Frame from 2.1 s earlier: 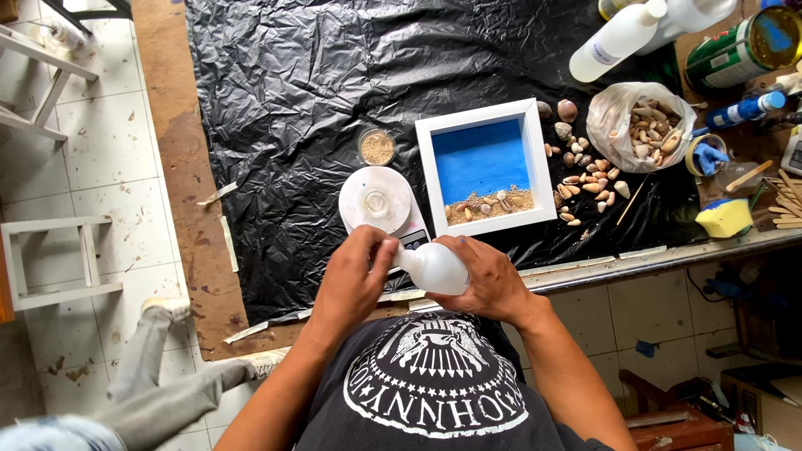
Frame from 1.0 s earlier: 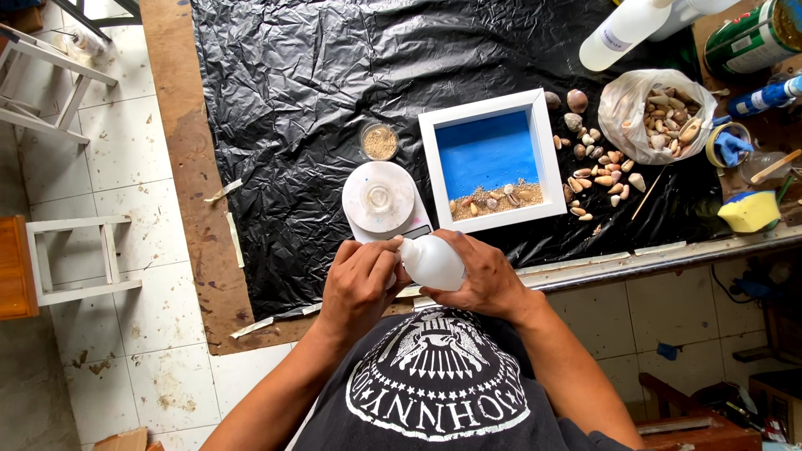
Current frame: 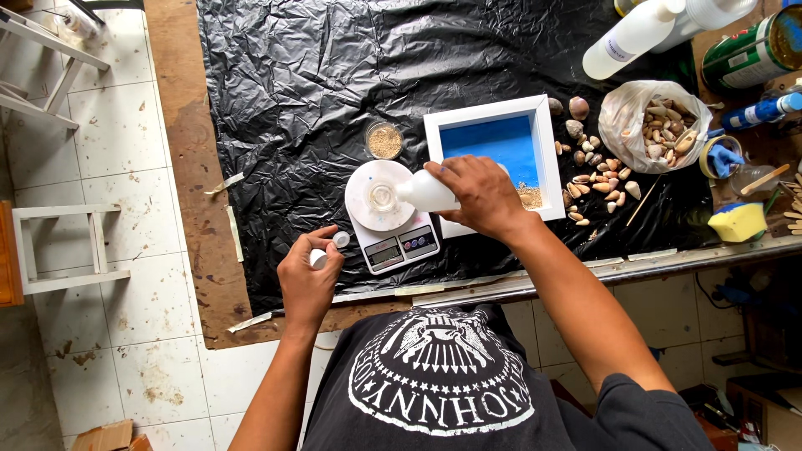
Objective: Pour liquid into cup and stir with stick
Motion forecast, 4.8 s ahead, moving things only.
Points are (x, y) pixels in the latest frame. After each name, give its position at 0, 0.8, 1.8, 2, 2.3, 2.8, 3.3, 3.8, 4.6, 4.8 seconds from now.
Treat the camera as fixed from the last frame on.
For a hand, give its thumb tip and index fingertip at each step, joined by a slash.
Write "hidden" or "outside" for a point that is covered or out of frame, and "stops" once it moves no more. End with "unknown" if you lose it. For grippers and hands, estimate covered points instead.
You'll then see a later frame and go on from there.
white plastic bottle: (441, 188) (428, 177) stops
right hand: (440, 211)/(430, 166) (440, 196)/(407, 156) (435, 201)/(411, 158) (432, 200)/(410, 156) (432, 202)/(410, 158) (428, 207)/(411, 159) (426, 208)/(412, 160) (426, 206)/(411, 159) stops

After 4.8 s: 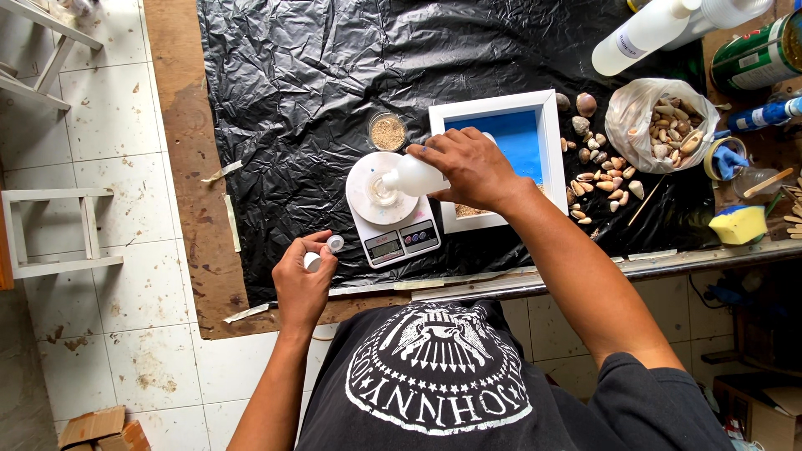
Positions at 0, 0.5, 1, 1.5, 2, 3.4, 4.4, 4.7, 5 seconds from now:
right hand: (435, 194)/(408, 149) (434, 194)/(407, 148) (430, 201)/(411, 150) (426, 212)/(416, 160) (425, 210)/(415, 159) (428, 205)/(413, 153) stops

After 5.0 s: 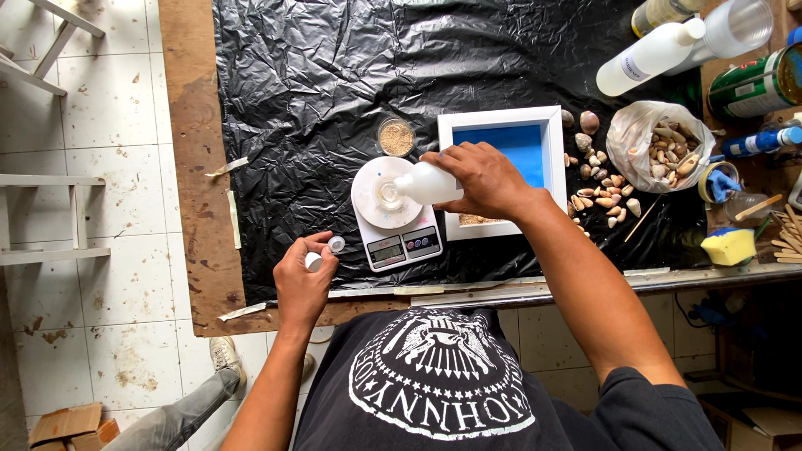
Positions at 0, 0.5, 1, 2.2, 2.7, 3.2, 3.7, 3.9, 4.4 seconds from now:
right hand: (439, 208)/(424, 157) (442, 205)/(422, 156) (440, 206)/(422, 156) (443, 205)/(420, 155) (442, 205)/(423, 155) (441, 205)/(424, 151) (441, 211)/(427, 155) (439, 219)/(437, 162) (436, 219)/(437, 168)

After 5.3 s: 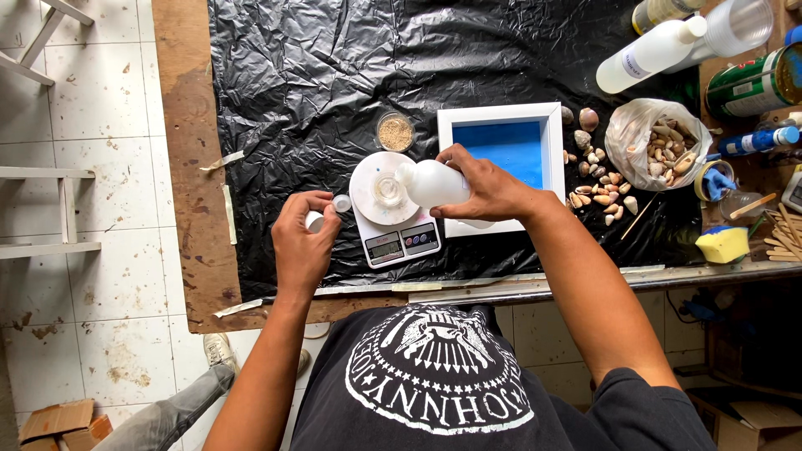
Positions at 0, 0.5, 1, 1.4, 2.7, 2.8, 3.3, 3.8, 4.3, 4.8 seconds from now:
white plastic bottle: (442, 188) (435, 197) (431, 197) (428, 202) (471, 298) (474, 307) (319, 253) (309, 234) stops
white screw cap: (315, 222) (358, 189) hidden hidden (481, 300) (489, 310) (314, 261) (291, 238) stops
left hand: (330, 207)/(332, 209) (378, 185)/(377, 188) (385, 184)/(385, 187) (405, 185)/(393, 194) (445, 308)/(420, 299) (437, 331)/(442, 299) (324, 386)/(271, 349) (307, 352)/(320, 320) (427, 267)/(471, 270) (396, 246)/(341, 214)
right hand: (437, 215)/(438, 166) (428, 215)/(429, 177) (425, 223)/(428, 178) (413, 228)/(422, 174) (453, 334)/(449, 266) (462, 345)/(444, 278) (315, 285)/(300, 233) (309, 269)/(306, 203) (465, 271)/(468, 188) (640, 244)/(635, 232)

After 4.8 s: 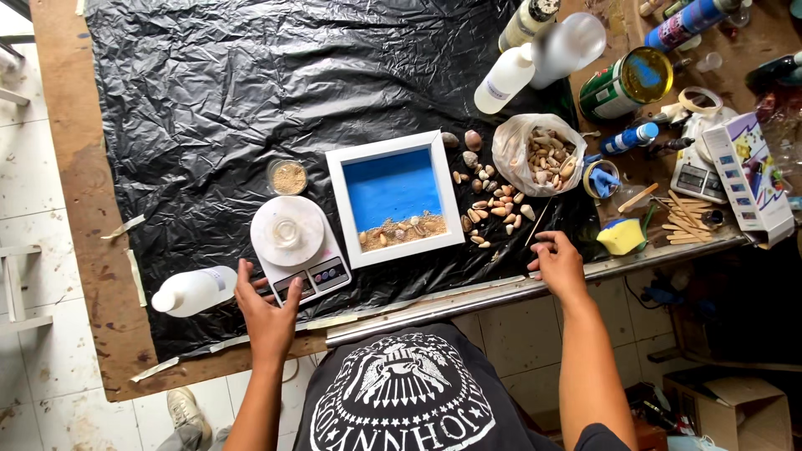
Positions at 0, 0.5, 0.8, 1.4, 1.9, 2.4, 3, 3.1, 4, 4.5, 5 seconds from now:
small clear mixing cup: (286, 233) (284, 237) (280, 250) (312, 244) (323, 253) (354, 247) (387, 259) (388, 261) (386, 262) (389, 260) (393, 262)
flat wooden stirring stick: (638, 198) (638, 198) (638, 198) (629, 199) (550, 176) (413, 137) (389, 260) (384, 258) (386, 266) (402, 263) (406, 255)
left hand: (300, 285)/(241, 262) (310, 250)/(263, 239) (298, 247)/(265, 239) (321, 253)/(291, 236) (341, 267)/(308, 248) (371, 264)/(343, 233) (399, 279)/(388, 239) stops
right hand: (539, 248)/(535, 238) (509, 226)/(515, 202) (524, 215)/(534, 192) (626, 202)/(621, 224) (575, 209)/(571, 207) (434, 169)/(431, 154) (398, 266)/(393, 265) (393, 258)/(382, 257) (401, 263)/(391, 265) (414, 263)/(405, 266) (415, 257)/(408, 255)

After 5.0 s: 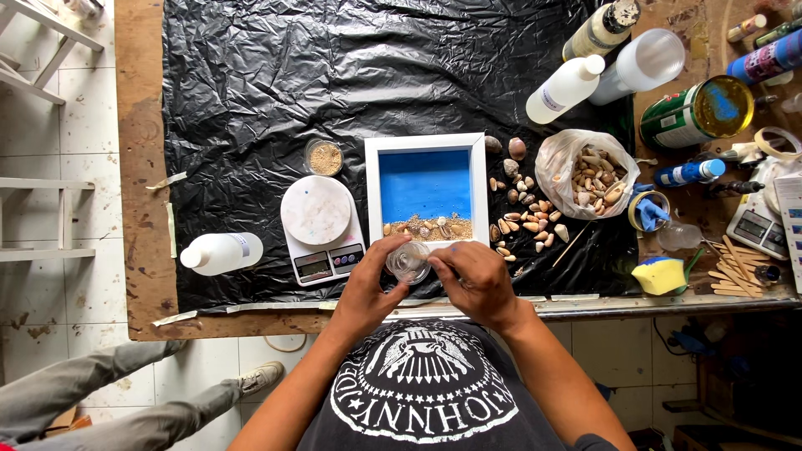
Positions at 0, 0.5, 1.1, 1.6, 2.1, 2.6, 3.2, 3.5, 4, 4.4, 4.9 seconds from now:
small clear mixing cup: (409, 262) (409, 262) (411, 261) (412, 261) (410, 264) (413, 263) (414, 279) (412, 274) stops
flat wooden stirring stick: (422, 259) (423, 269) (415, 265) (417, 270) (425, 258) (425, 269) (424, 270) (428, 266) (419, 279) (433, 264) (423, 277)
left hand: (408, 279)/(409, 239) (408, 280)/(410, 239) (410, 281)/(411, 241) (410, 282)/(413, 240) (408, 282)/(412, 241) (409, 284)/(414, 243) (408, 298)/(416, 259) (406, 292)/(415, 255) (408, 289)/(417, 252) stops
right hand: (432, 261)/(425, 258) (432, 271)/(424, 269) (433, 268)/(423, 264) (429, 270)/(421, 271) (435, 259)/(430, 258) (440, 270)/(431, 272) (437, 277)/(426, 272) (437, 276)/(429, 275) (434, 277)/(426, 275) (444, 269)/(435, 267) (441, 275)/(432, 276)

